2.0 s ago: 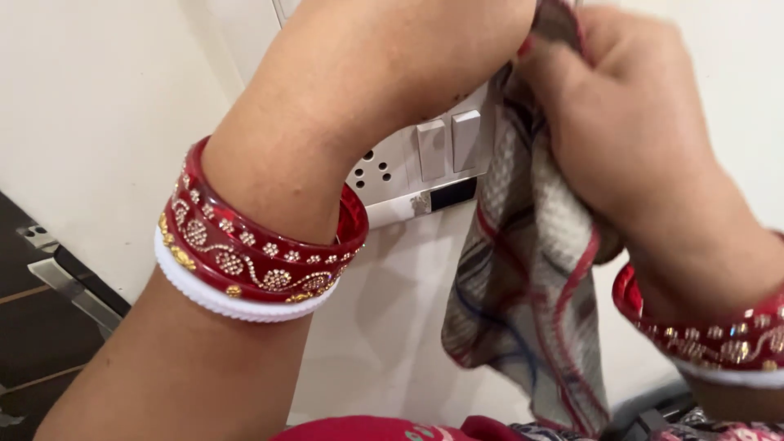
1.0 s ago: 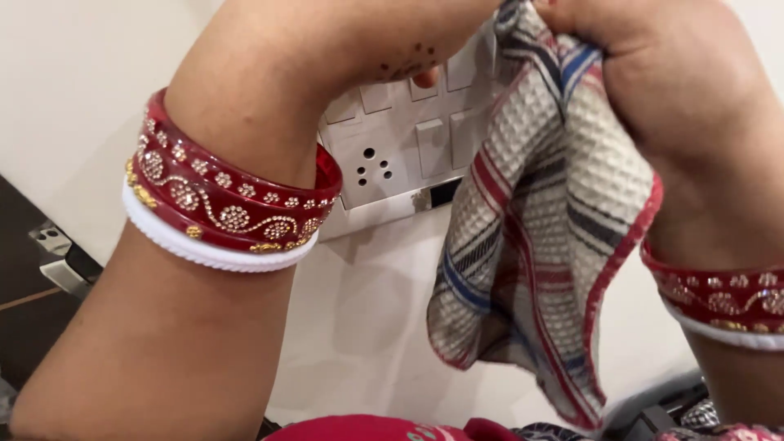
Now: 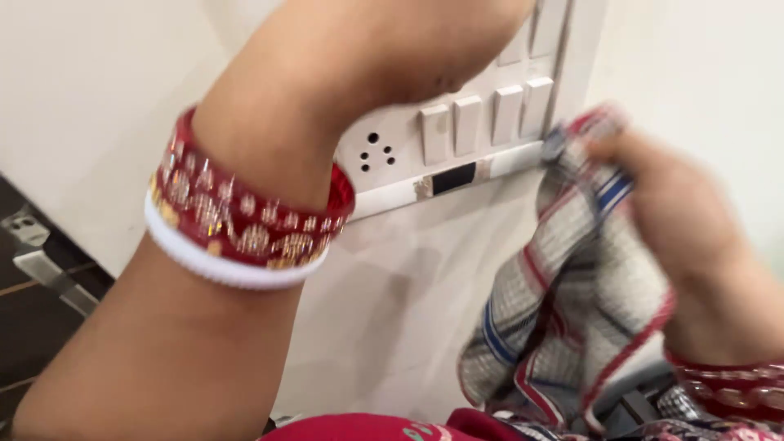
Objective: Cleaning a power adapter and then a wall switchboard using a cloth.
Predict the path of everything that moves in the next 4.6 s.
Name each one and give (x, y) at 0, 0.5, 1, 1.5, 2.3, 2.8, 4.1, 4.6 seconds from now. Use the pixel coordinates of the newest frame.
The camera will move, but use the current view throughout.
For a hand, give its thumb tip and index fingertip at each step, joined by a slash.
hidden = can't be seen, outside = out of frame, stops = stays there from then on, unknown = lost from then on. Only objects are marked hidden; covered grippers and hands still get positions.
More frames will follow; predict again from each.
checked cleaning cloth: (570, 269) (518, 265) (552, 251) (554, 261) (556, 247) (553, 229) (621, 211) (696, 261)
left hand: outside/(488, 35) (503, 98)/(541, 29) (518, 86)/outside (520, 96)/outside (491, 114)/outside (465, 119)/outside (647, 72)/(621, 79) (667, 139)/(650, 76)
right hand: (595, 138)/(557, 157) (549, 130)/(523, 139) (573, 127)/(546, 139) (566, 154)/(542, 161) (573, 129)/(575, 120) (574, 83)/(558, 66) (702, 33)/(619, 69) (699, 16)/(717, 51)

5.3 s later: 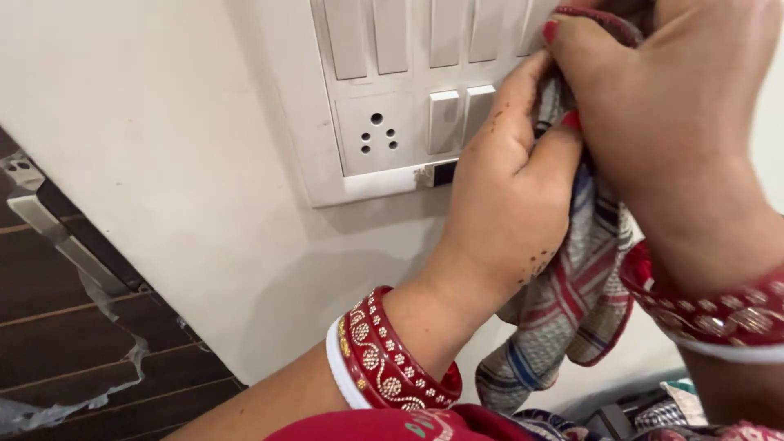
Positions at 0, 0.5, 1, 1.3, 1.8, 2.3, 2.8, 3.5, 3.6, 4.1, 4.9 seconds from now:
checked cleaning cloth: (582, 245) (542, 229) (535, 239) (548, 249) (545, 239) (519, 239) (495, 248) (464, 251) (464, 248) (433, 230) (407, 223)
left hand: (565, 122)/(555, 58) (516, 132)/(502, 27) (527, 167)/(519, 70) (544, 193)/(552, 102) (536, 186)/(544, 91) (490, 190)/(493, 89) (467, 189)/(466, 78) (420, 209)/(412, 94) (419, 205)/(405, 89) (386, 182)/(347, 68) (354, 180)/(321, 82)
right hand: (583, 38)/(566, 27) (579, 102)/(580, 54) (549, 44)/outside (546, 34)/(556, 35) (553, 20)/(575, 11) (525, 31)/(527, 29) (527, 45)/(535, 27) (479, 57)/(484, 46) (476, 47)/(485, 35) (420, 57)/(411, 41) (429, 61)/(442, 48)

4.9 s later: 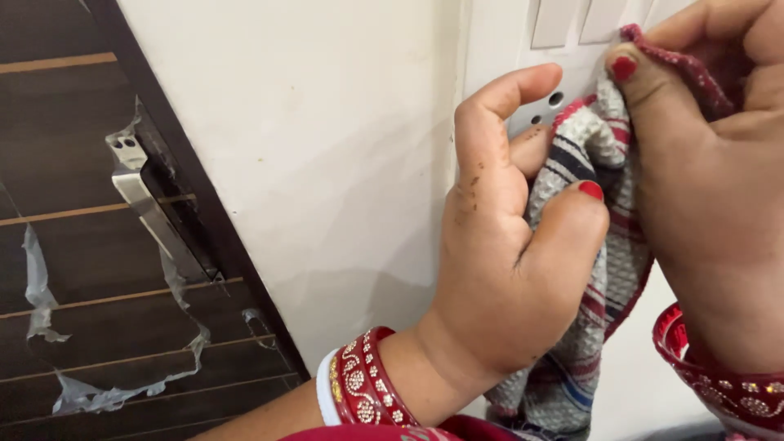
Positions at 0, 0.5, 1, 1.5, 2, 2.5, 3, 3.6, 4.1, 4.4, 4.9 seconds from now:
checked cleaning cloth: (606, 245) (570, 265) (571, 294) (548, 263) (550, 276) (524, 275) (527, 269) (506, 263) (476, 272) (459, 272) (449, 283)
left hand: (575, 192)/(537, 84) (567, 171)/(536, 83) (577, 184)/(542, 76) (548, 158)/(494, 27) (574, 182)/(548, 49) (521, 187)/(498, 67) (537, 164)/(520, 29) (515, 192)/(498, 55) (466, 197)/(440, 56) (447, 184)/(417, 47) (441, 197)/(413, 73)
right hand: (642, 67)/(660, 52) (604, 71)/(606, 42) (567, 32)/(553, 32) (544, 19)/(543, 34) (604, 20)/(590, 24) (530, 27)/(544, 29) (561, 18)/(547, 15) (532, 31)/outside (487, 24)/outside (477, 14)/outside (455, 97)/outside

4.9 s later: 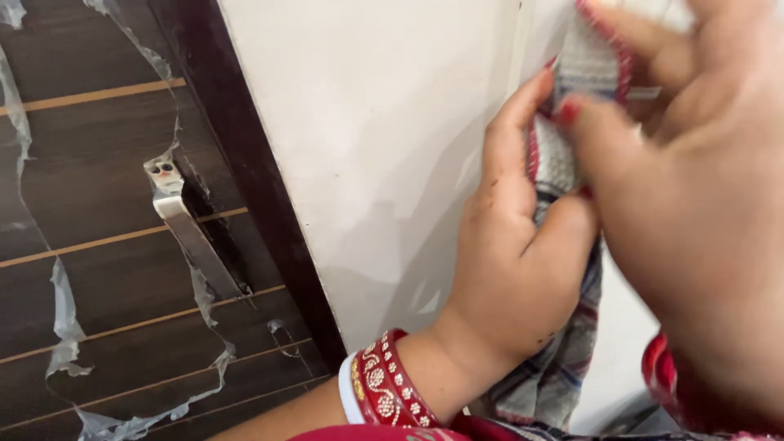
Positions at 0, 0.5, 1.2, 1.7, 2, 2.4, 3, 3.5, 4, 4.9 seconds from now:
checked cleaning cloth: (586, 269) (558, 276) (551, 218) (568, 194) (591, 204) (607, 209) (663, 233) (639, 236) (662, 214) (711, 181)
left hand: (573, 193)/(535, 82) (553, 158)/(542, 88) (524, 74)/outside (548, 51)/outside (582, 54)/outside (585, 71)/outside (643, 113)/(656, 20) (608, 111)/(633, 56) (626, 112)/(622, 55) (688, 74)/(680, 52)
right hand: (578, 101)/outside (550, 118)/(608, 19) (508, 7)/outside outside (653, 31)/(637, 32) (638, 9)/(619, 14) outside (597, 36)/outside (631, 42)/outside outside

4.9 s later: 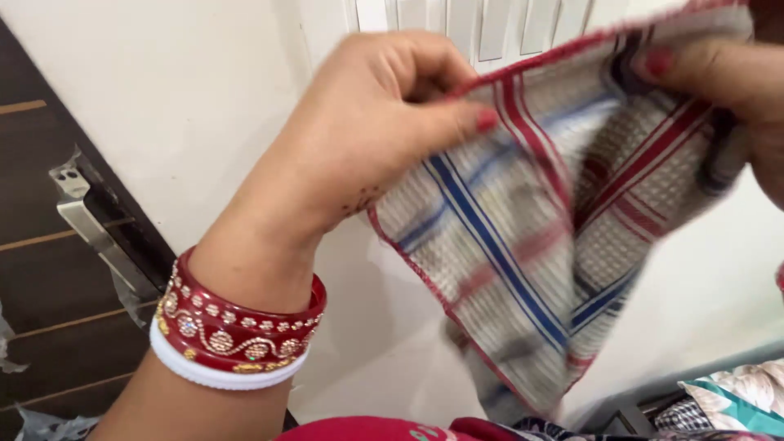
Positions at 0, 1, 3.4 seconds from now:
checked cleaning cloth: (551, 202) (554, 216) (518, 169)
left hand: (491, 113)/(491, 94) (535, 34)/(520, 32) outside
right hand: (647, 78)/(628, 68) (624, 22)/(551, 42) (577, 24)/outside

